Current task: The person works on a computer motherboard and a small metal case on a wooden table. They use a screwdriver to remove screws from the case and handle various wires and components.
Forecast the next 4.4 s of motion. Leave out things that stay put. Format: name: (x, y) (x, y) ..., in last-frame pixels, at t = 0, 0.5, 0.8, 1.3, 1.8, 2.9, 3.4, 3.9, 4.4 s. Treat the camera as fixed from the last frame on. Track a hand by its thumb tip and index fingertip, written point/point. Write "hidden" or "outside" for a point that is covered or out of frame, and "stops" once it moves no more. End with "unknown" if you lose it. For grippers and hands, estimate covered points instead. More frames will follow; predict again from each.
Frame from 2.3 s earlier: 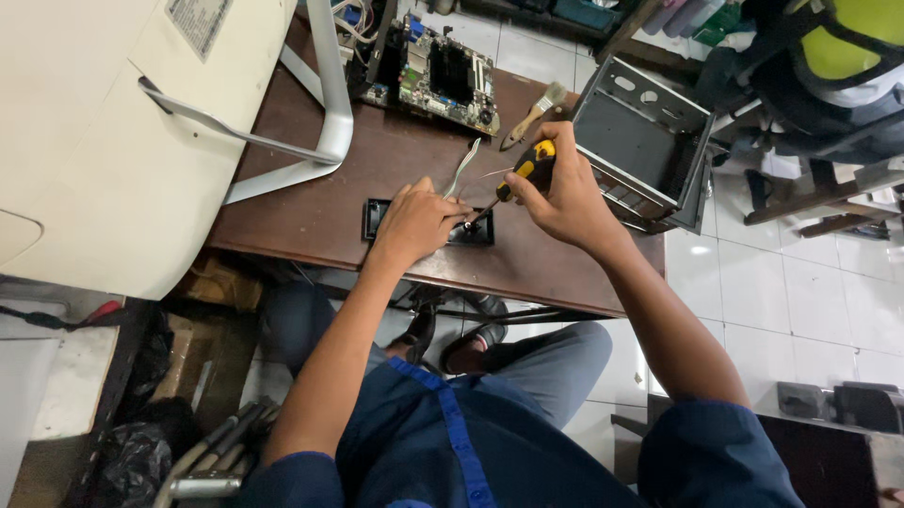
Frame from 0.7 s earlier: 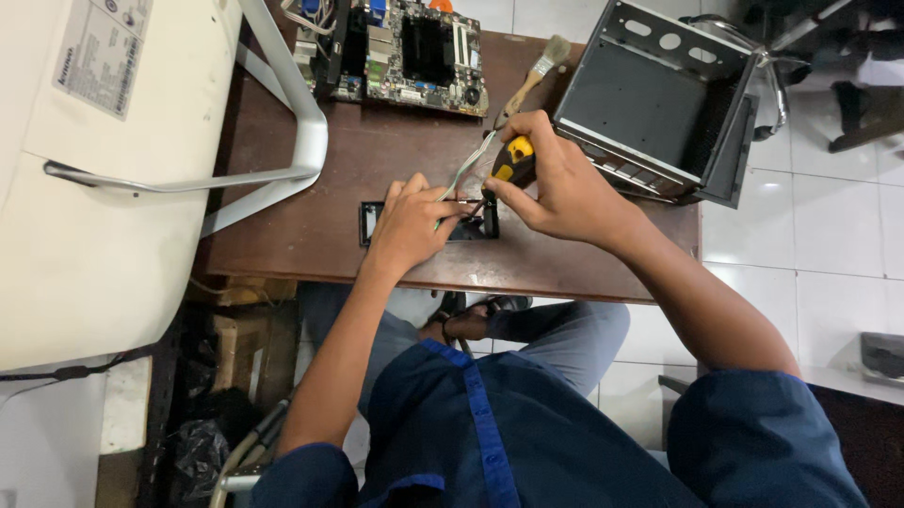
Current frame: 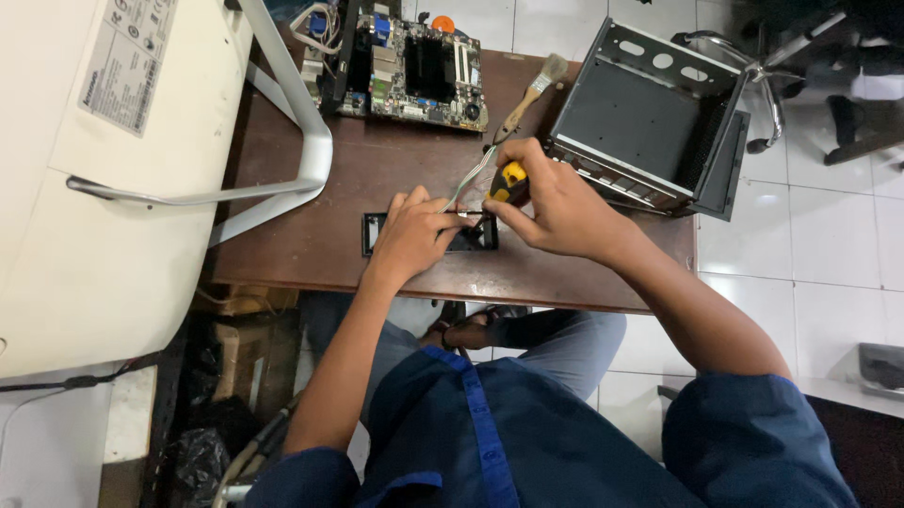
yellow and black screwdriver: (504, 188) (505, 184) (508, 185) (506, 183) (489, 187) (506, 172) (492, 169) (504, 171) (487, 190)
left hand: (460, 230)/(468, 229) (461, 230)/(468, 228) (461, 232)/(467, 227) (460, 230)/(464, 227) (459, 231)/(464, 228) (462, 228)/(473, 229) (465, 236)/(471, 229) (464, 236)/(469, 227) (469, 233)/(475, 208)
right hand: (490, 206)/(500, 160) (491, 204)/(506, 162) (494, 203)/(509, 164) (489, 201)/(501, 158) (479, 205)/(482, 164) (488, 192)/(507, 147) (486, 188)/(482, 143) (500, 192)/(503, 148) (472, 202)/(491, 183)

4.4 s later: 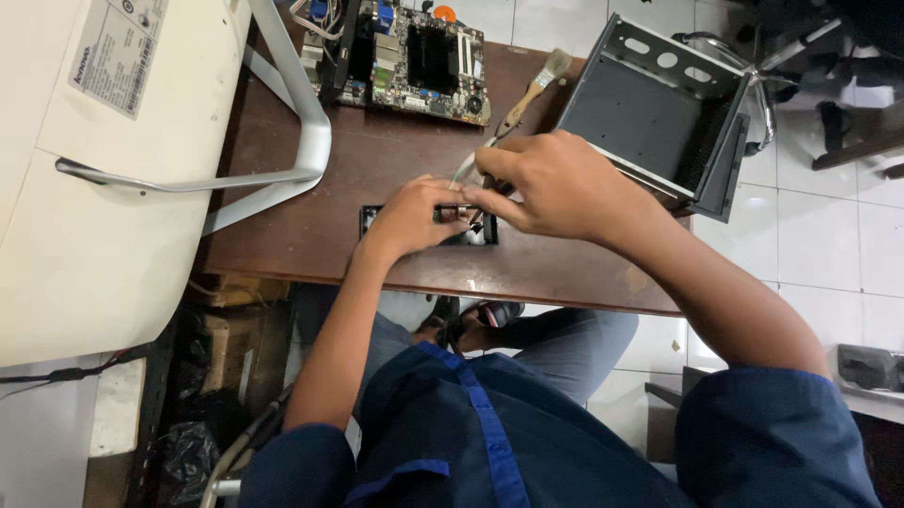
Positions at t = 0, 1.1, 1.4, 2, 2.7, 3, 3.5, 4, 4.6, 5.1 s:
yellow and black screwdriver: (490, 185) (483, 205) (495, 197) (494, 182) (486, 171) (490, 197) (461, 149) (441, 128) (428, 117) (429, 100)
left hand: (468, 228)/(474, 203) (489, 227)/(464, 219) (489, 220)/(492, 210) (488, 225)/(486, 208) (492, 219)/(489, 210) (489, 229)/(476, 212) (488, 212)/(469, 202) (480, 199)/(468, 185) (473, 190)/(468, 176) (458, 179)/(465, 161)
right hand: (475, 197)/(495, 178) (458, 222)/(470, 186) (519, 197)/(491, 187) (485, 190)/(494, 171) (485, 181)/(462, 148) (512, 205)/(497, 201) (499, 172)/(496, 155) (473, 230)/(473, 221) (531, 195)/(530, 189) (499, 217)/(500, 205)

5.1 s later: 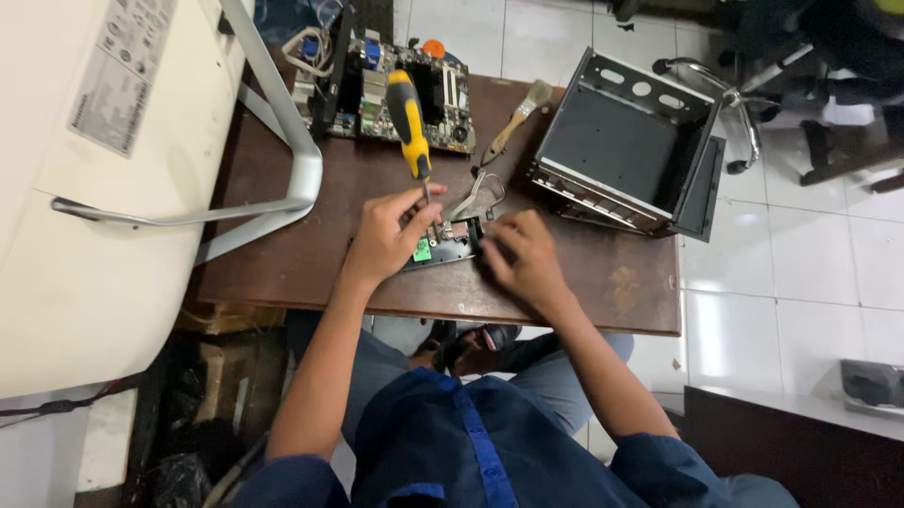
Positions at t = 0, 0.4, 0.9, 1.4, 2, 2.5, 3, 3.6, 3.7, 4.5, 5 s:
yellow and black screwdriver: (411, 133) (408, 172) (418, 183) (421, 186) (448, 209) (438, 225) (451, 204) (441, 217) (446, 201) (434, 228) (439, 203)
left hand: (440, 207)/(447, 190) (434, 221)/(440, 211) (442, 222)/(444, 222) (442, 223)/(444, 228) (445, 233)/(445, 234) (446, 233)/(432, 239) (443, 237)/(438, 230) (444, 231)/(441, 225) (442, 236)/(437, 228) (450, 239)/(441, 237) (448, 229)/(437, 237)
right hand: (484, 242)/(485, 230) (449, 262)/(452, 258) (450, 263)/(454, 257) (450, 263)/(454, 257) (434, 229)/(443, 175) (423, 245)/(403, 213) (434, 209)/(439, 185) (439, 219)/(408, 208) (427, 221)/(405, 182) (434, 239)/(402, 230) (424, 231)/(402, 182)

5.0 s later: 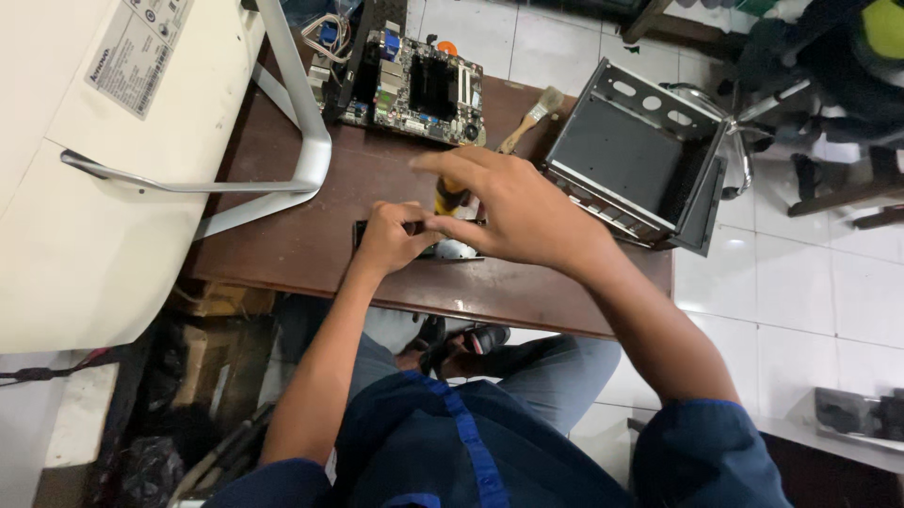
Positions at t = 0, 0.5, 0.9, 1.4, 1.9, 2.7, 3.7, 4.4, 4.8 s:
yellow and black screwdriver: (448, 195) (422, 168) (408, 145) (449, 147) (457, 146) (450, 186) (444, 182) (449, 195) (431, 219)
left hand: (452, 223)/(441, 231) (448, 219)/(433, 214) (445, 214)/(428, 209) (446, 216)/(434, 207) (450, 211)/(443, 202) (433, 238)/(430, 230) stops
right hand: (435, 219)/(416, 169) (450, 234)/(452, 227) (447, 249)/(444, 239) (527, 225)/(530, 219) (527, 226)/(532, 203) (431, 195)/(437, 162) (422, 194)/(427, 160) (406, 205)/(425, 153) (420, 209)/(426, 190)

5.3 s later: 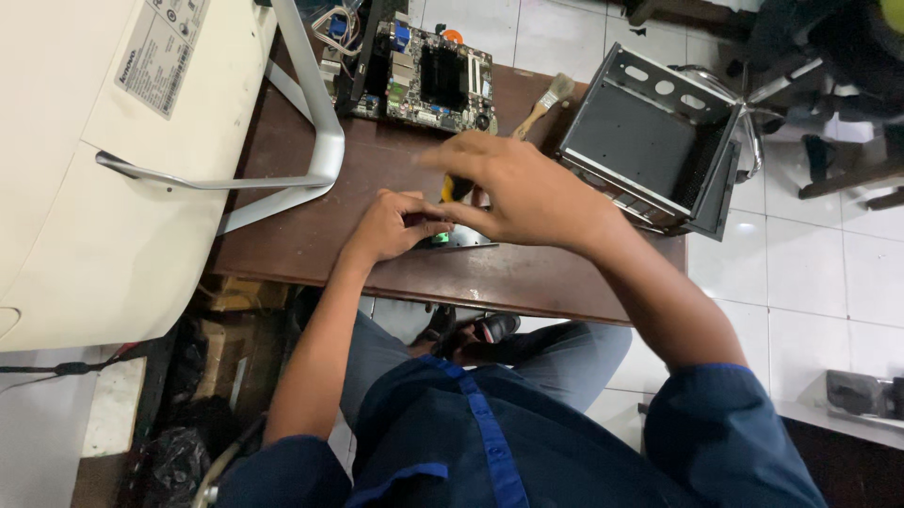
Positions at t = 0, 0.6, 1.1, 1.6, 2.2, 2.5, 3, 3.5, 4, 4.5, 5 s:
yellow and black screwdriver: (455, 188) (427, 198) (454, 183) (439, 172) (416, 140) (422, 155) (427, 150) (437, 179) (451, 192) (463, 172) (428, 148)
left hand: (452, 228)/(447, 221) (448, 230)/(428, 226) (453, 218)/(449, 220) (451, 219)/(436, 215) (442, 210)/(439, 202) (445, 210)/(444, 204) (445, 210)/(446, 201) (449, 222)/(443, 215) (452, 227)/(438, 219) (441, 222)/(445, 206) (440, 210)/(439, 199)
right hand: (433, 205)/(418, 165) (430, 209)/(439, 189) (447, 177)/(447, 163) (452, 169)/(435, 129) (437, 234)/(439, 226) (450, 234)/(449, 223) (448, 232)/(445, 225) (446, 232)/(444, 225) (434, 211)/(454, 182) (452, 191)/(464, 142) (441, 230)/(444, 208)

